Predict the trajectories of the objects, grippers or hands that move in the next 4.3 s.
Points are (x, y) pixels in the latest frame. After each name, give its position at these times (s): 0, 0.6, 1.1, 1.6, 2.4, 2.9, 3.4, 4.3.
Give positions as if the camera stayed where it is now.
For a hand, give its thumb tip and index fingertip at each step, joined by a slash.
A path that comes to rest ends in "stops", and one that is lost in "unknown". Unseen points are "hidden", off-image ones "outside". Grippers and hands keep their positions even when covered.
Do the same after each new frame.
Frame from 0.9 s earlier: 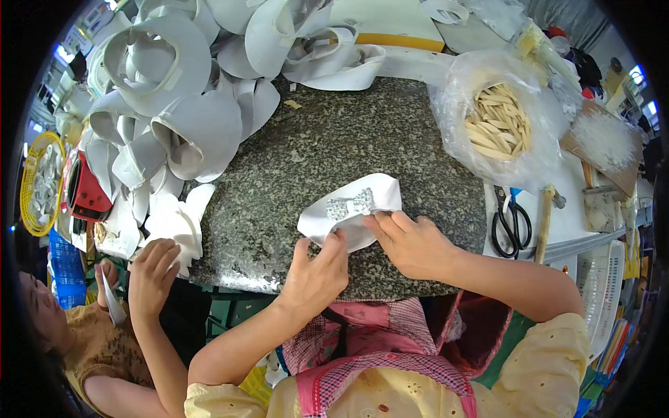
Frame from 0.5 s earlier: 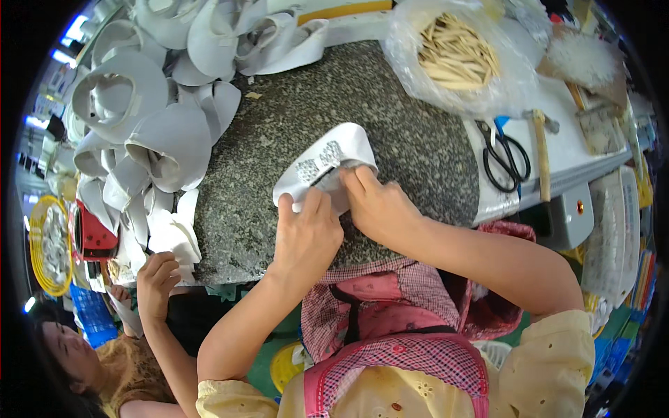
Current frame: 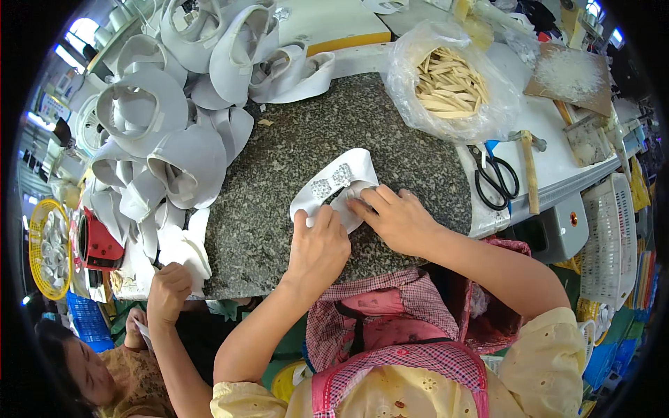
white shoe upper with rhinestone bow: (334, 188) (334, 181) (341, 180) (347, 185) (304, 196) (301, 199) (311, 181) (300, 195)
left hand: (336, 239)/(332, 234) (340, 228)/(337, 217) (341, 227)/(341, 212) (354, 244)/(357, 224) (309, 255)/(301, 215) (310, 276)/(300, 240) (306, 233)/(311, 213) (288, 232)/(290, 220)
right hand: (375, 224)/(356, 203) (365, 216)/(350, 189) (377, 215)/(363, 189) (392, 177)/(370, 171) (361, 223)/(351, 205) (347, 222)/(328, 215) (335, 221)/(322, 206) (324, 241)/(303, 229)

